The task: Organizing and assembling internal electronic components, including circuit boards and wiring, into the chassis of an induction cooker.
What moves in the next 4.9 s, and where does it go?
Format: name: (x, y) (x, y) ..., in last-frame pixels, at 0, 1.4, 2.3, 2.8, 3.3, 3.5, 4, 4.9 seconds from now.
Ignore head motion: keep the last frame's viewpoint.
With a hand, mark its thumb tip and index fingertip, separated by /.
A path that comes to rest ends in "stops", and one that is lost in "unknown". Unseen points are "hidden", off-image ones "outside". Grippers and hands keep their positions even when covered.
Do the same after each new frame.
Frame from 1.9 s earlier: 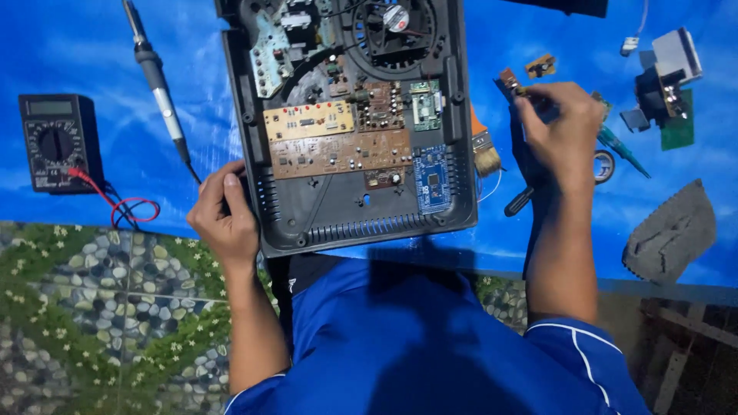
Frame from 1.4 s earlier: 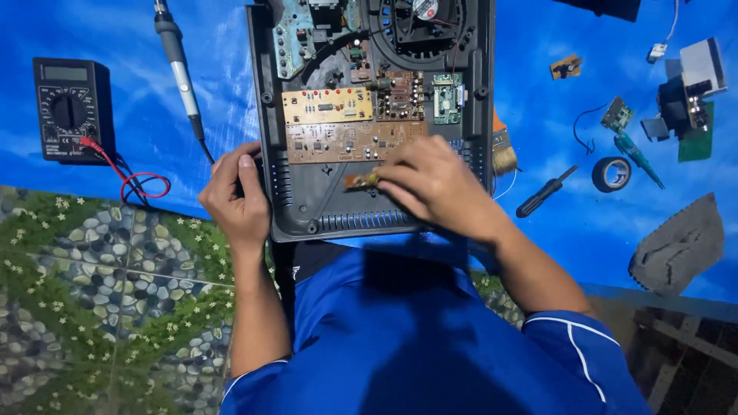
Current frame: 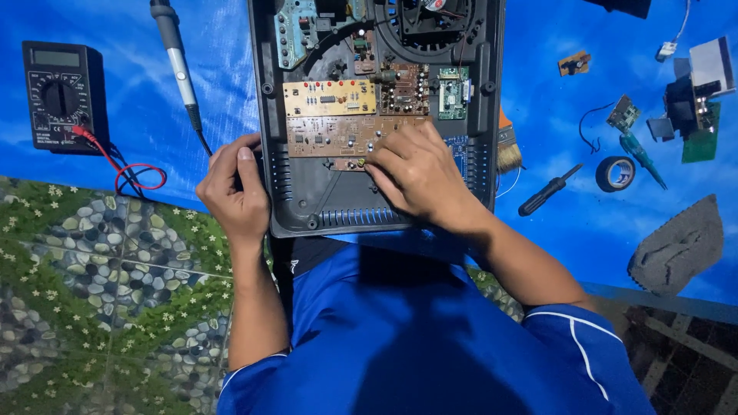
narrow brown circuit board: (349, 165) (341, 177) (348, 177) stops
right hand: (367, 163)/(370, 160) (361, 176)/(366, 173) (365, 174)/(364, 168) (374, 174)/(372, 171) stops

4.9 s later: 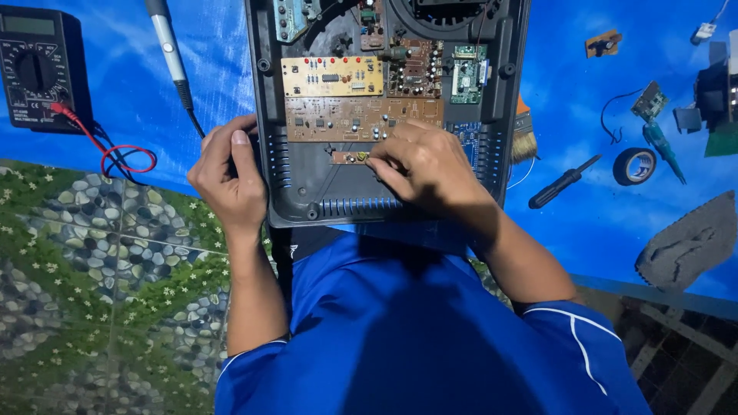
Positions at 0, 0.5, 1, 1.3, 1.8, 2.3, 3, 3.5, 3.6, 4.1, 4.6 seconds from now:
right hand: (375, 159)/(376, 158) (388, 163)/(388, 148) (397, 164)/(398, 147) (397, 162)/(398, 147) (394, 163)/(397, 148) (382, 160)/(385, 154) (380, 159)/(383, 153) (404, 165)/(408, 153) (407, 161)/(406, 152) (406, 158)/(407, 152) (430, 160)/(427, 148)

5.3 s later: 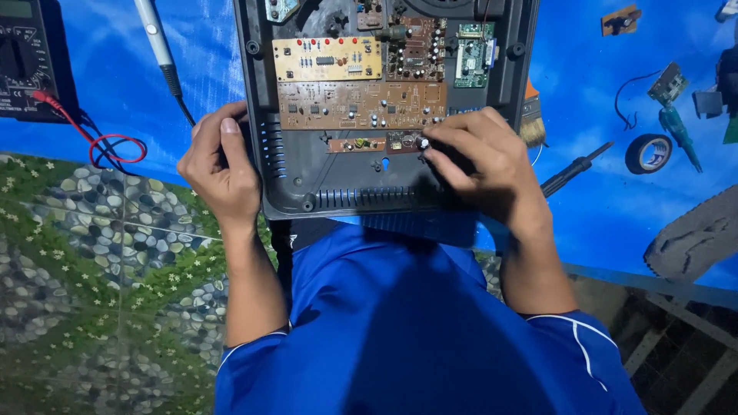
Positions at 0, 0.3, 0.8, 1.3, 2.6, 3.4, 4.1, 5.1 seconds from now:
small yellow circuit board: (620, 22) (620, 22) (620, 22) (608, 29) (336, 166) (421, 162) (398, 166) (404, 168)
right hand: (426, 147)/(426, 133) (422, 146)/(424, 135) (502, 109)/(520, 72) (610, 37)/(616, 15) (347, 175)/(336, 162) (442, 165)/(435, 156) (408, 174)/(400, 163) (450, 161)/(449, 146)

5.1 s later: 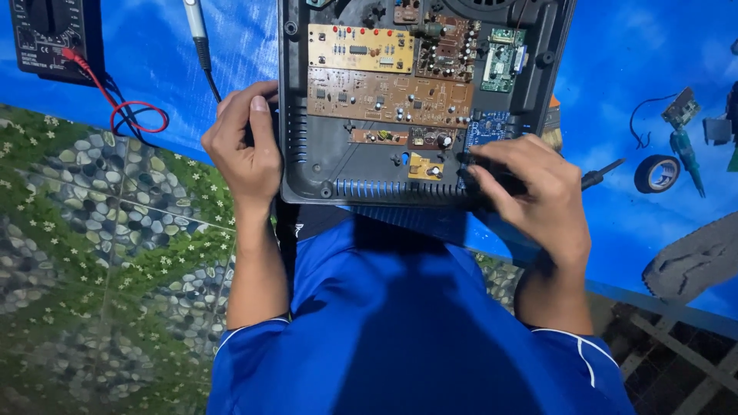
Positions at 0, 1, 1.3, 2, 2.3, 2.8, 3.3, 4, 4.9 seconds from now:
right hand: (472, 165)/(474, 149) (430, 171)/(433, 166) (432, 172)/(432, 166) (426, 169)/(428, 166) (425, 171)/(425, 166) (439, 176)/(438, 169) (434, 176)/(435, 171) (427, 173)/(429, 168) (573, 121)/(586, 109)

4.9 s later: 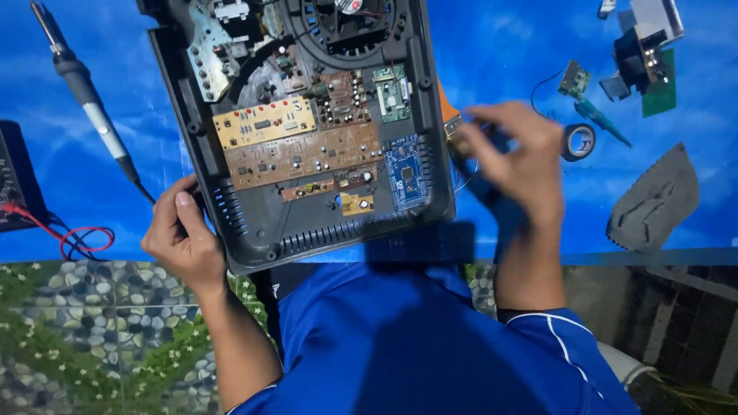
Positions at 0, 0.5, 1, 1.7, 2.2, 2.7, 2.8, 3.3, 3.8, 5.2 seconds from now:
small green circuit board: (574, 80) (578, 83) (567, 88) (529, 84) (287, 219) (259, 213) (258, 213) (260, 210) (265, 200) (265, 200)
right hand: (462, 125)/(465, 113) (567, 107)/(594, 83) (558, 101)/(593, 69) (519, 97)/(537, 85) (289, 240)/(289, 225) (262, 231)/(268, 217) (261, 232)/(268, 216) (265, 230)/(267, 214) (350, 171)/(349, 166) (369, 210)/(368, 203)

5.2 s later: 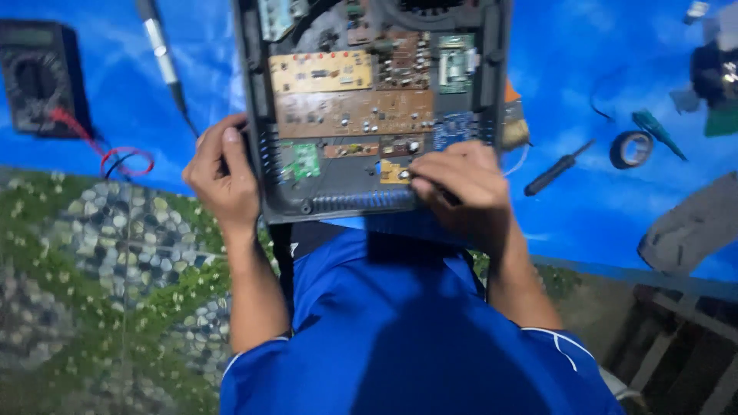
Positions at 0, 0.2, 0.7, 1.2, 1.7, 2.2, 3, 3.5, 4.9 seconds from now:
grey cloth: (692, 225) (692, 225) (692, 225) (692, 225) (692, 225) (692, 225) (691, 218) outside (728, 237)
brown circuit board with large heatsinks: (717, 67) (717, 67) (717, 67) (717, 67) outside outside stops
green circuit board with metal heatsink: (720, 118) (720, 118) (720, 118) (720, 118) (720, 118) (730, 74) (675, 104) stops
left hand: (228, 129)/(246, 118) (231, 123)/(251, 112) (231, 118)/(249, 108) (232, 113)/(241, 95) (235, 113)/(243, 96) (228, 118)/(235, 101) (227, 126)/(236, 109) (226, 128)/(234, 112) (225, 126)/(229, 101)
right hand: (412, 177)/(411, 170) (446, 168)/(448, 155) (593, 159)/(617, 145) (675, 103)/(712, 80) outside (698, 92)/(707, 88) (736, 218)/outside outside (484, 150)/(485, 129)

